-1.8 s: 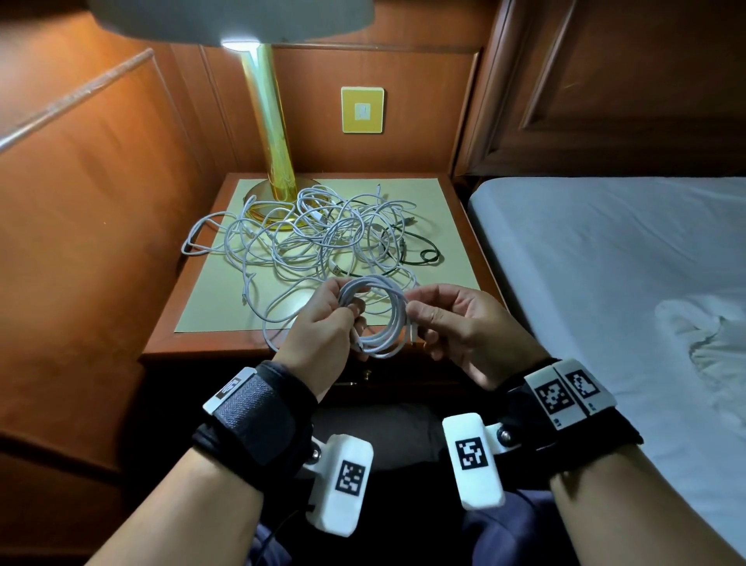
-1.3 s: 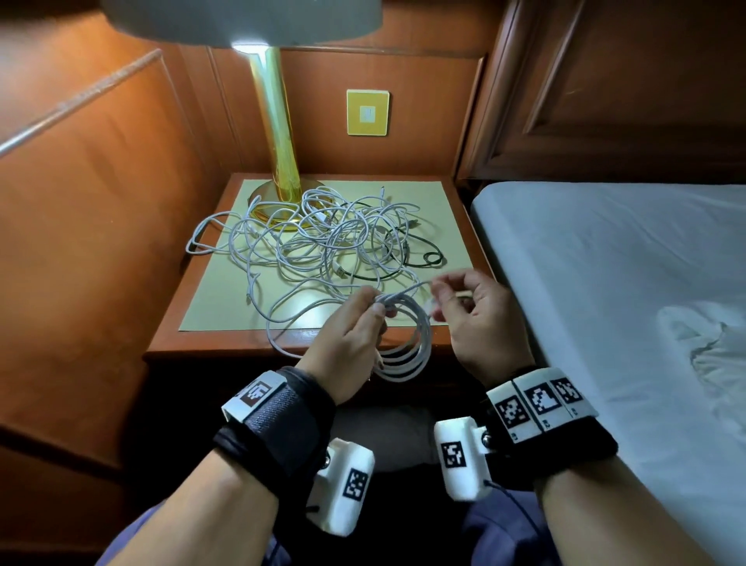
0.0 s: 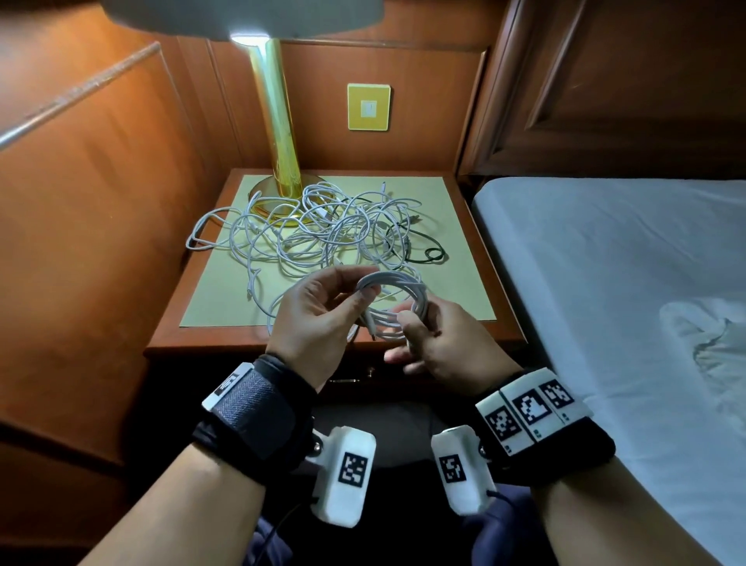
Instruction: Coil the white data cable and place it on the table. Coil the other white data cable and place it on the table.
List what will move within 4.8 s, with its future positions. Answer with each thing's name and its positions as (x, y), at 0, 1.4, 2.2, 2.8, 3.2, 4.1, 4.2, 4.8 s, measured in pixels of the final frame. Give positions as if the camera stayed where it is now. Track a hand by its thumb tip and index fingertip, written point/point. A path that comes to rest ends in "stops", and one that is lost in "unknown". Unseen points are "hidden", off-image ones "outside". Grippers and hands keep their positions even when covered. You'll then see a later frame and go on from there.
white data cable: (392, 305) (425, 300) (475, 302) stops
white data cable: (276, 301) (276, 301) (276, 301) (276, 301) (261, 308) (196, 349) (176, 326) (243, 338)
left hand: (372, 290)/(377, 274) (391, 297)/(382, 289) (383, 302)/(373, 292) (298, 354)/(293, 335) (296, 372)/(290, 381) (240, 312)/(261, 330) (227, 290)/(252, 331) (284, 352)/(287, 376)
right hand: (394, 307)/(390, 311) (425, 302)/(432, 312) (487, 287)/(494, 318) (357, 333)/(365, 325) (325, 329)/(336, 306) (297, 323)/(302, 345) (289, 293)/(291, 316) (284, 296)/(282, 315)

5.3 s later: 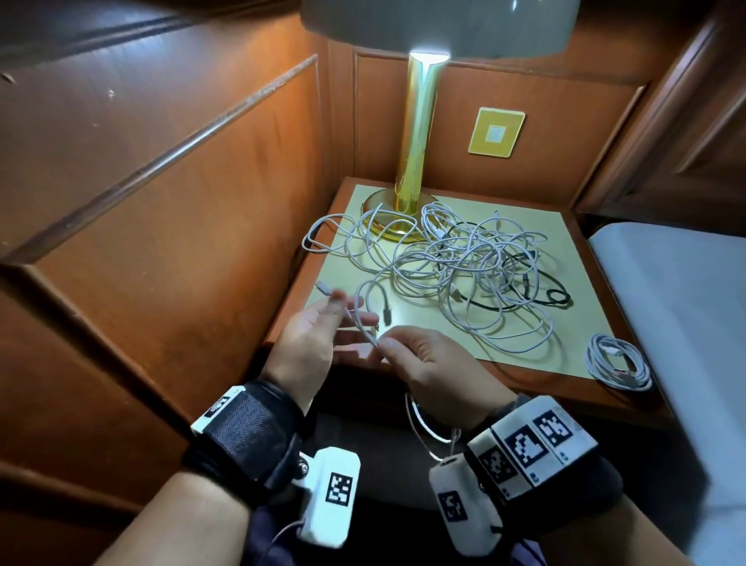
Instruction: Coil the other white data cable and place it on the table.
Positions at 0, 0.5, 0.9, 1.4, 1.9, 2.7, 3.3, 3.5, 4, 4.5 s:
white data cable: (375, 343) (466, 494) outside outside outside outside outside outside outside outside
left hand: (337, 289)/(366, 304) (423, 408)/(443, 423) (568, 540)/(520, 388) (690, 442)/(683, 441) (666, 435)/(669, 446) (628, 411)/(617, 443) (651, 416)/(618, 429) (635, 404)/(612, 418) (612, 370)/(601, 380) (626, 384)/(622, 386)
right hand: (381, 338)/(373, 366) (491, 445)/(537, 408) (727, 524)/outside outside outside/(742, 457) (673, 466)/(648, 445) (639, 438)/(662, 425) (625, 431)/(642, 420) (702, 439)/(640, 410) (651, 429)/(636, 439)

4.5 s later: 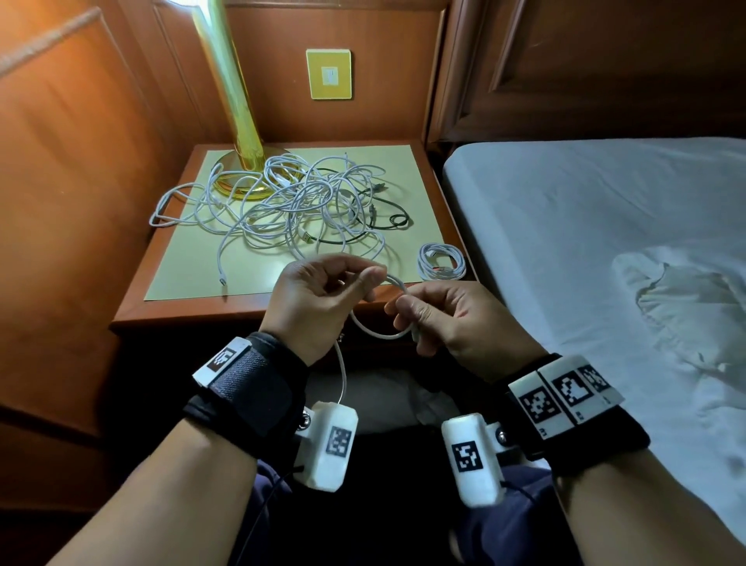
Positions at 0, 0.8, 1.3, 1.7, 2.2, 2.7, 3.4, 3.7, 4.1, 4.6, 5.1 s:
white data cable: (380, 307) (430, 257) (406, 295) (405, 311) (408, 307) (444, 248) (411, 323) (428, 293) (450, 257) (413, 287) (402, 327)
left hand: (378, 269)/(381, 271) (371, 296)/(378, 296) (408, 303)/(371, 302) (388, 276)/(385, 278) (392, 272)/(400, 287) (383, 305)/(374, 314) (384, 281)/(387, 274) (379, 277)/(376, 279) (340, 269)/(342, 272) (399, 315)/(404, 313) (374, 285)/(383, 278)
right hand: (401, 298)/(392, 309) (464, 255)/(443, 266) (425, 284)/(418, 311) (413, 277)/(421, 310) (433, 266)/(435, 302) (475, 241)/(465, 278) (412, 281)/(434, 316) (454, 252)/(468, 284) (495, 235)/(487, 273) (413, 283)/(430, 309) (399, 283)/(413, 325)

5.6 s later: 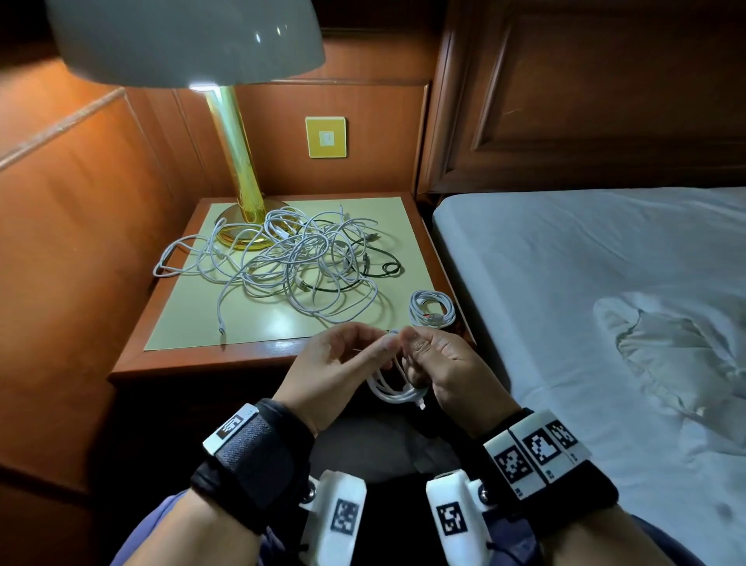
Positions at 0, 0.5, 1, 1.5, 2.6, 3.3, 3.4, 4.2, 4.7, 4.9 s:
white data cable: (394, 371) (391, 356) (401, 352) (409, 347) (413, 345) (404, 342) (406, 344) (405, 345) (452, 272) (445, 264)
left hand: (394, 340)/(392, 349) (379, 352)/(391, 319) (384, 355)/(384, 321) (390, 351)/(391, 326) (393, 332)/(390, 327) (392, 332)/(400, 315) (387, 332)/(394, 316) (376, 333)/(377, 327) (350, 310)/(344, 304) (347, 306)/(342, 301)
right hand: (404, 327)/(391, 358) (405, 321)/(387, 347) (416, 318)/(406, 349) (420, 316)/(411, 338) (430, 304)/(424, 341) (424, 311)/(412, 324) (424, 311)/(414, 325) (426, 329)/(426, 340) (469, 267)/(468, 289) (463, 263)/(462, 284)

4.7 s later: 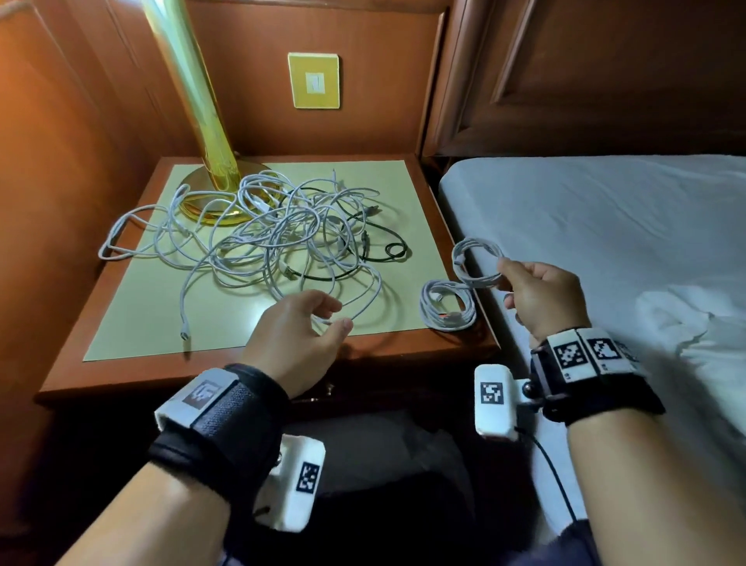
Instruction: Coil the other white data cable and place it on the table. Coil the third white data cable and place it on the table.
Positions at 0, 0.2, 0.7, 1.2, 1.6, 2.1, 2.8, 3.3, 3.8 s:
white data cable: (478, 263) (469, 252) (443, 258) stops
white data cable: (212, 253) (212, 253) (212, 253) (212, 253) (212, 253) (212, 253) (288, 317) (319, 327) (275, 338)
left hand: (349, 313)/(342, 304) (345, 305)/(338, 299) (335, 301)/(330, 299) (324, 342)/(322, 311) (219, 365)/(194, 327) (220, 357)/(196, 314) (236, 403)/(216, 403) (273, 419)/(253, 428) (206, 320)/(209, 317)
right hand: (500, 256)/(496, 283) (488, 249)/(486, 275) (455, 249)/(458, 268) (468, 246)/(470, 255) (409, 287)/(411, 290) (312, 351)/(320, 348) (272, 297)/(280, 303) (270, 297)/(255, 283) (265, 386)/(251, 386)

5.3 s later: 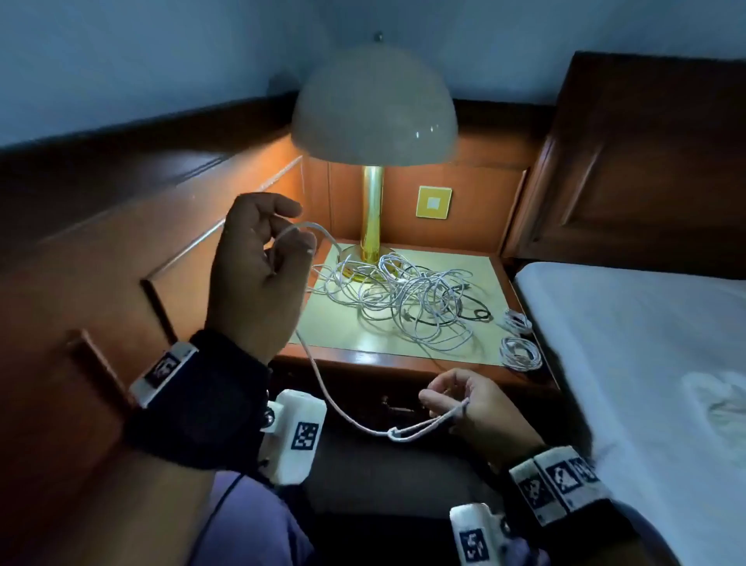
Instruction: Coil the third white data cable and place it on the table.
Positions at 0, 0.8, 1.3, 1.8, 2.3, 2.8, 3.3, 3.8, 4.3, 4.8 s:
white data cable: (321, 379) (409, 431) (463, 412) (493, 429) (483, 408) (476, 335) (490, 319) (470, 386) (463, 396) (474, 409)
left hand: (303, 236)/(298, 212) (416, 345)/(421, 330) (429, 350)/(429, 347) (440, 392)/(442, 393) (476, 361)/(469, 384) (413, 322)/(407, 336) (424, 356)/(418, 365) (468, 372)/(469, 357) (454, 367)/(452, 379) (471, 377)/(468, 387)
right hand: (417, 397)/(428, 399) (420, 440)/(408, 415) (519, 382)/(529, 374) (543, 368)/(513, 363) (523, 380)/(517, 373) (566, 360)/(575, 369) (596, 345)/(569, 334) (508, 379)/(488, 385) (507, 406)/(478, 374) (484, 405)/(490, 399)

